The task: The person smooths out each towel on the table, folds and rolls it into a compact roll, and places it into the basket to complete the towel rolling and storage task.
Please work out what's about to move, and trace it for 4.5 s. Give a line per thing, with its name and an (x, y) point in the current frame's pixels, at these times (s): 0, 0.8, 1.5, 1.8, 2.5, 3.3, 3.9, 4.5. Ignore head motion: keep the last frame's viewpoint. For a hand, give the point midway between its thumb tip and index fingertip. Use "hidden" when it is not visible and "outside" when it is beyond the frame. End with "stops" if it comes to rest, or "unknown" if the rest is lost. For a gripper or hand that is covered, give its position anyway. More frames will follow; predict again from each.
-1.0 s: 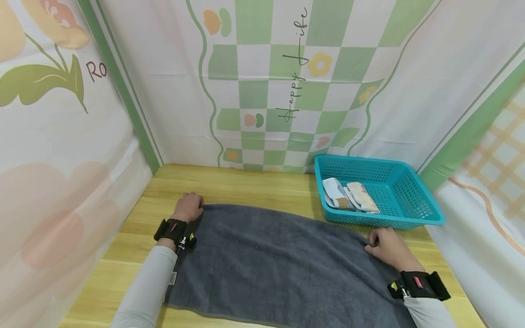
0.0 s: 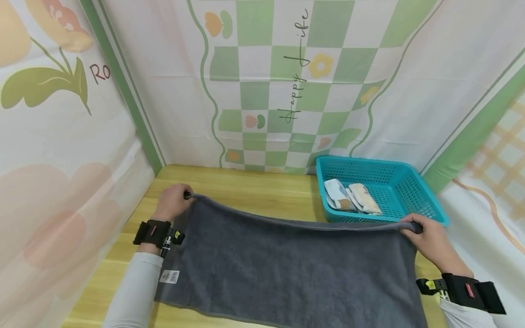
dark gray towel: (291, 269) (298, 249) (295, 254) (296, 255) (290, 255) (290, 257) (289, 257) (294, 262)
left hand: (201, 199) (196, 189) (180, 230) (185, 234) (191, 243) (193, 243) (188, 230) (190, 264)
right hand: (411, 230) (425, 222) (430, 262) (409, 265) (343, 220) (345, 244) (390, 254) (411, 274)

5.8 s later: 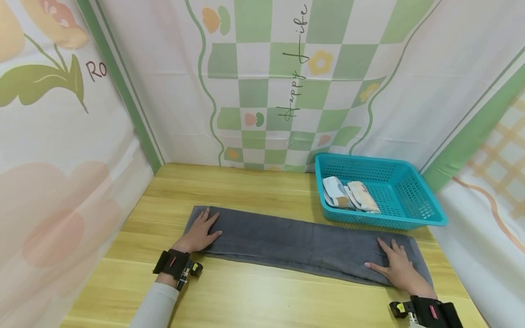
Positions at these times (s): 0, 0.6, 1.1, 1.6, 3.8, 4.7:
dark gray towel: (304, 247) (304, 245) (302, 248) (304, 247) (338, 254) (309, 247)
left hand: (226, 225) (257, 251) (254, 250) (246, 241) (240, 235) (281, 218)
right hand: (382, 252) (341, 269) (342, 267) (352, 266) (463, 251) (339, 201)

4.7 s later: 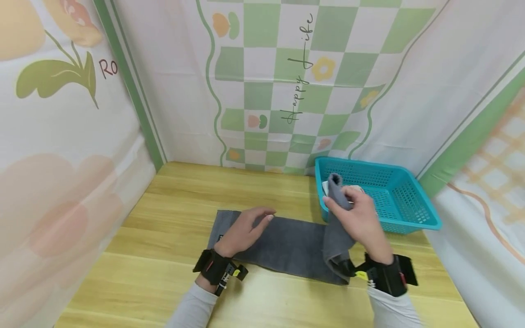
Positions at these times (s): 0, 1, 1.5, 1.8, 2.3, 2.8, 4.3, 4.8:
dark gray towel: (308, 244) (275, 240) (270, 234) (265, 241) (267, 243) (272, 237) (269, 233) (272, 229)
left hand: (281, 216) (270, 227) (250, 207) (228, 221) (237, 235) (251, 228) (276, 223) (277, 217)
right hand: (338, 202) (285, 233) (302, 236) (304, 243) (303, 248) (304, 252) (278, 270) (274, 275)

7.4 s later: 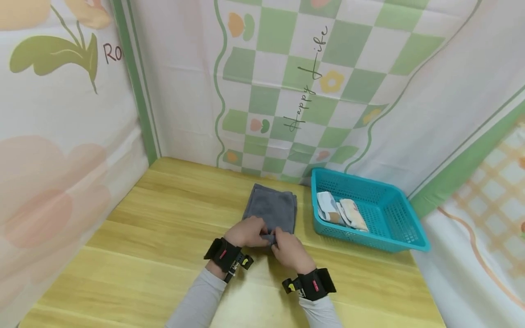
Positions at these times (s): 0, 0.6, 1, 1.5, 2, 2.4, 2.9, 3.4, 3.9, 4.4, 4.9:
dark gray towel: (271, 217) (268, 222) (269, 223) (265, 230) (269, 232) (269, 241) (269, 243) (276, 243) (271, 238) (284, 231) (345, 216)
left hand: (272, 244) (275, 241) (275, 238) (273, 236) (274, 233) (278, 232) (282, 236) (281, 243) (273, 238) (291, 231) (350, 202)
right hand: (281, 244) (285, 249) (284, 238) (284, 239) (280, 239) (283, 240) (276, 245) (284, 242) (284, 244) (299, 243) (367, 222)

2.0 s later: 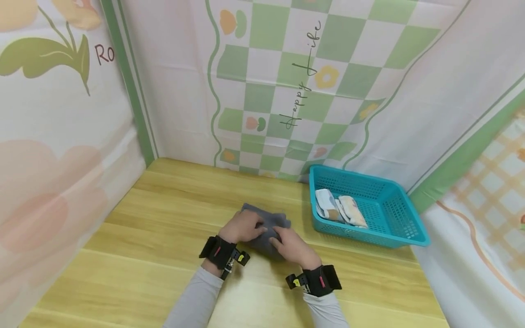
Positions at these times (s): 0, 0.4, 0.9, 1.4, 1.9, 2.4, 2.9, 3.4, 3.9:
dark gray towel: (267, 231) (267, 240) (267, 242) (275, 242) (270, 237) (283, 230) (343, 212) (390, 184) (379, 199)
left hand: (272, 232) (276, 231) (280, 235) (280, 242) (272, 237) (289, 229) (348, 199) (336, 217) (333, 223)
right hand: (279, 238) (281, 238) (274, 243) (282, 241) (282, 242) (298, 242) (365, 218) (417, 199) (401, 213)

